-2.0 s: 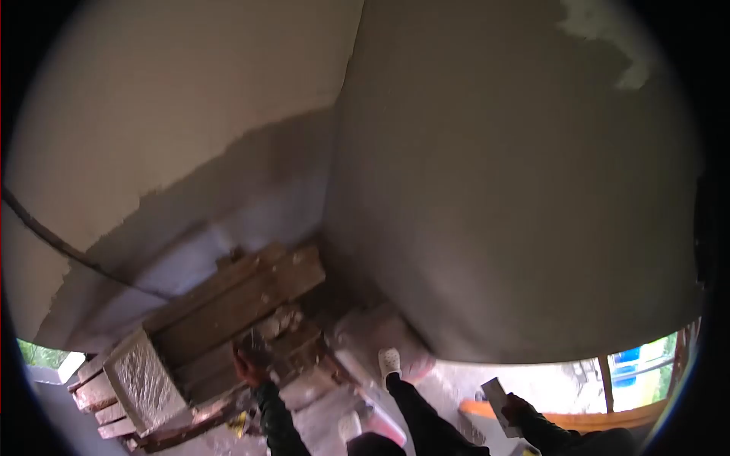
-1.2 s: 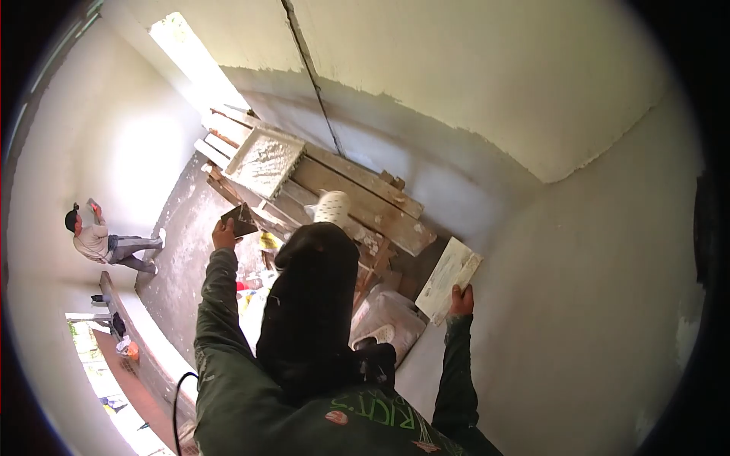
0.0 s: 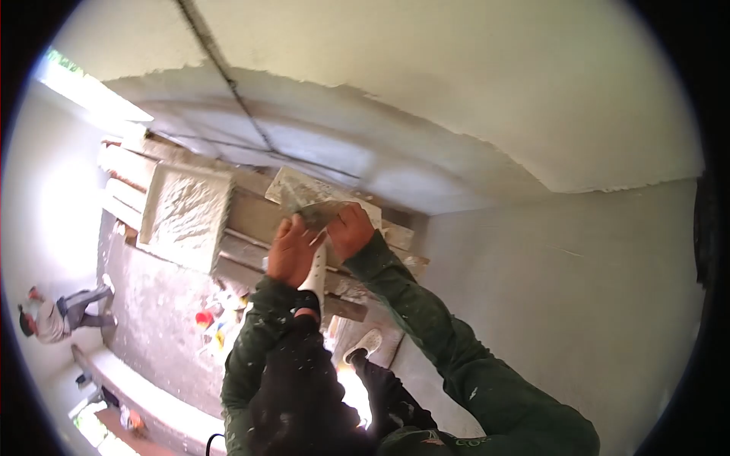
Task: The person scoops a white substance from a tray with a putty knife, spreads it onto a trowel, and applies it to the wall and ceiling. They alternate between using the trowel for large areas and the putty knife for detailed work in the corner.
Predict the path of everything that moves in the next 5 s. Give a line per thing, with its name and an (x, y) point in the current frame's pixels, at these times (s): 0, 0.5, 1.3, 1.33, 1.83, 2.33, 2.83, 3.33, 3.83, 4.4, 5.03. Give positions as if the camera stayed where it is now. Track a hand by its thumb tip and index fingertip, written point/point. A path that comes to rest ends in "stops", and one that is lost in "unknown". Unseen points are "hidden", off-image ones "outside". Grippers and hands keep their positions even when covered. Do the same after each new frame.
rectangular plastering trowel: (319, 199) (240, 206) (180, 261) (180, 261) (131, 276) (120, 277) (148, 287) (165, 286) (173, 288) (177, 276) (178, 265)
small metal putty knife: (318, 215) (257, 216) (219, 185) (216, 184) (187, 182) (188, 157) (192, 187) (183, 214) (184, 237) (169, 221) (163, 242)
left hand: (295, 221)/(298, 219) (242, 230)/(245, 227) (171, 256)/(174, 251) (170, 258)/(172, 252) (125, 290)/(117, 280) (131, 299)/(132, 300) (147, 302)/(146, 298) (159, 299)/(155, 289) (160, 297)/(159, 290) (154, 283)/(159, 273) (153, 264)/(161, 250)
right hand: (331, 230)/(327, 214) (263, 235)/(273, 223) (228, 191)/(222, 176) (224, 195)/(218, 181) (192, 171)/(199, 181) (205, 166)/(200, 161) (195, 186)/(196, 178) (184, 212)/(185, 205) (185, 235)/(185, 226) (171, 218)/(172, 213) (183, 229)/(171, 234)

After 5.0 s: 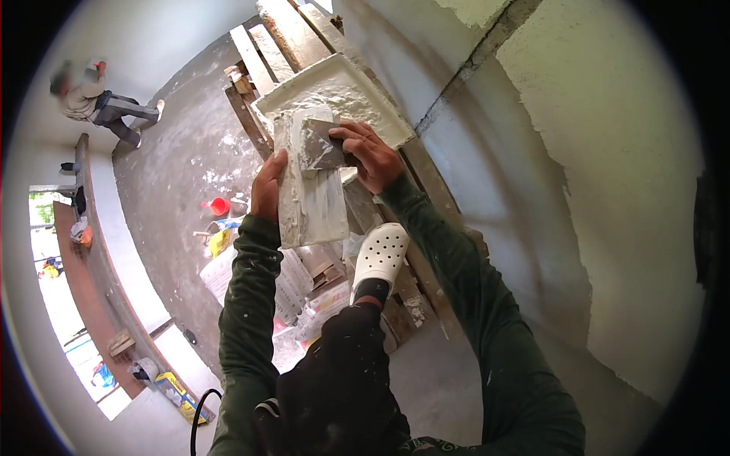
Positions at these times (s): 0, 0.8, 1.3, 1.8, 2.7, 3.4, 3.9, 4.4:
rectangular plastering trowel: (310, 179) (342, 162) (535, 239) hidden hidden hidden hidden hidden
small metal putty knife: (325, 145) (379, 154) (529, 338) (456, 433) outside outside (429, 450) (430, 449)
left hand: (282, 151)/(301, 145) (316, 166)/(323, 153) (513, 231)/(528, 199) unknown
right hand: (359, 153)/(351, 149) (403, 160)/(407, 153) (531, 352)/(537, 343) (457, 439)/(467, 428) outside/(432, 454) outside (430, 455)/(437, 449) (430, 455)/(436, 448)

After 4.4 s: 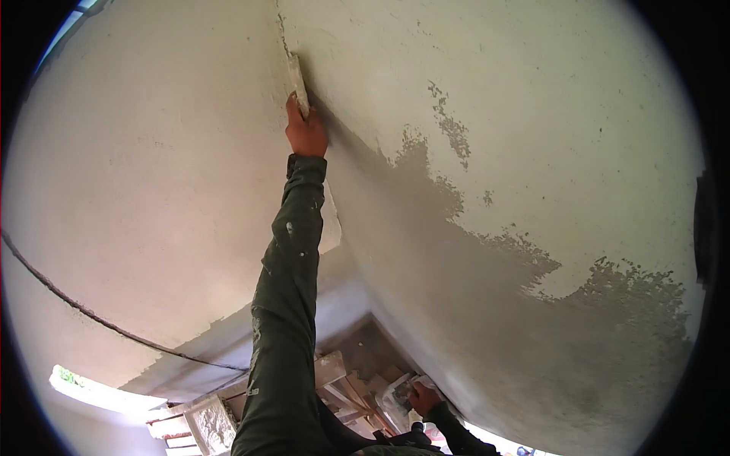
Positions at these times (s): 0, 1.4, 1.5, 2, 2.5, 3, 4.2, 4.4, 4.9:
rectangular plastering trowel: (300, 89) (224, 296) (222, 296) (230, 301) (261, 297) (273, 205) (322, 162) (301, 162) (318, 134)
small metal putty knife: (403, 394) (262, 316) (257, 311) (219, 237) (282, 251) (378, 328) (399, 378) (405, 383) (415, 391)
left hand: (312, 110)/(295, 92) (208, 298)/(213, 282) (206, 298)/(212, 282) (218, 310)/(216, 288) (233, 294)/(239, 273) (265, 205)/(260, 189) (326, 182)/(311, 164) (305, 169)/(293, 154) (327, 157)/(315, 138)
right hand: (410, 394)/(412, 385) (291, 330)/(266, 321) (285, 323)/(260, 314) (245, 261)/(215, 247) (293, 237)/(286, 236) (389, 323)/(381, 319) (405, 376)/(407, 376) (410, 381)/(412, 382) (422, 391)/(425, 391)

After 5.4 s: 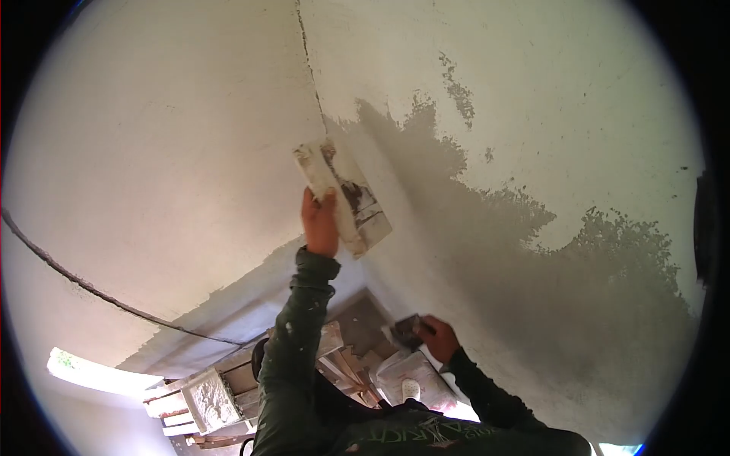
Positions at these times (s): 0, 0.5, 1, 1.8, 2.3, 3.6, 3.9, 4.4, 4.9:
rectangular plastering trowel: (343, 196) (281, 226) (270, 216) (316, 137) (341, 139) (288, 200) (294, 209) (312, 233) (320, 236)
small metal putty knife: (406, 333) (315, 223) (290, 164) (392, 321) (405, 341) (301, 190) (297, 150) (305, 106) (311, 67)
left hand: (330, 192)/(326, 178) (263, 218)/(270, 202) (252, 218)/(255, 198) (319, 147)/(309, 135) (349, 158)/(336, 145) (283, 204)/(286, 188) (289, 211)/(294, 195) (308, 228)/(313, 217) (317, 230)/(323, 220)
right hand: (417, 330)/(419, 325) (339, 248)/(317, 234) (307, 165)/(302, 154) (401, 319)/(404, 319) (414, 340)/(418, 339) (308, 215)/(295, 198) (306, 167)/(299, 153) (306, 108)/(312, 104) (311, 67)/(317, 60)

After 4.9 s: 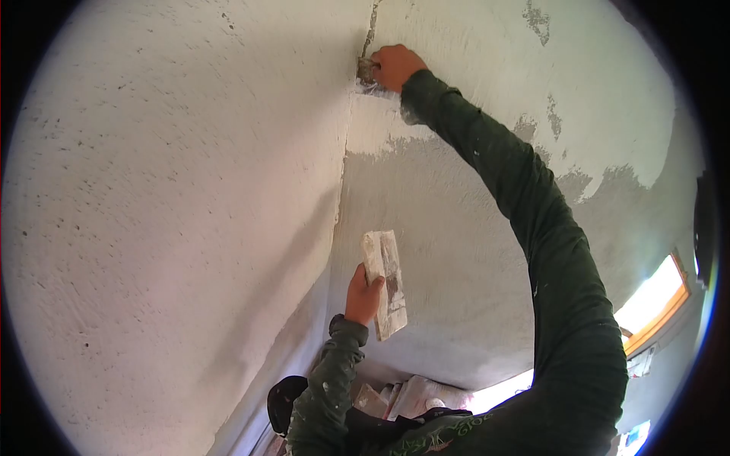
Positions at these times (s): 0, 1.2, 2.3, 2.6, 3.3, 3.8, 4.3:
small metal putty knife: (367, 72) (395, 30) (390, 76) (406, 64) (387, 77) (407, 91) (427, 116)
right hand: (373, 71)/(375, 65) (402, 29)/(423, 31) (395, 87)/(393, 82) (412, 61)/(423, 58) (399, 79)/(415, 74) (408, 90)/(425, 86) (421, 115)/(436, 114)

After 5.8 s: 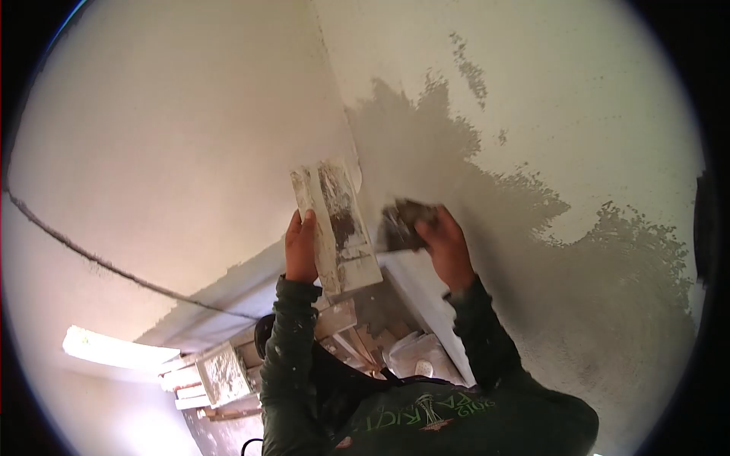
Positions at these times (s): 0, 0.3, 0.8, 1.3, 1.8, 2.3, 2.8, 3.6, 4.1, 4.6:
rectangular plastering trowel: (336, 227) (317, 257) (251, 233) (261, 239) (295, 221) (346, 107) (350, 129) (199, 318) (236, 433) (260, 432)
small metal putty knife: (405, 225) (363, 236) (299, 254) (258, 193) (340, 177) (397, 346) (414, 343) (413, 319) (236, 319) (214, 385)
left hand: (311, 211)/(319, 202) (285, 246)/(294, 234) (232, 225)/(237, 214) (236, 231)/(239, 218) (269, 211)/(276, 198) (349, 116)/(335, 101) (349, 133)/(337, 117) (198, 329)/(187, 328) (233, 444)/(234, 443) (256, 443)/(257, 443)
right hand: (415, 225)/(411, 217) (370, 228)/(365, 226) (326, 267)/(306, 261) (288, 204)/(262, 201) (353, 167)/(348, 167) (403, 339)/(407, 335) (423, 339)/(427, 337) (421, 312)/(414, 311) (233, 316)/(233, 316) (214, 384)/(215, 381)

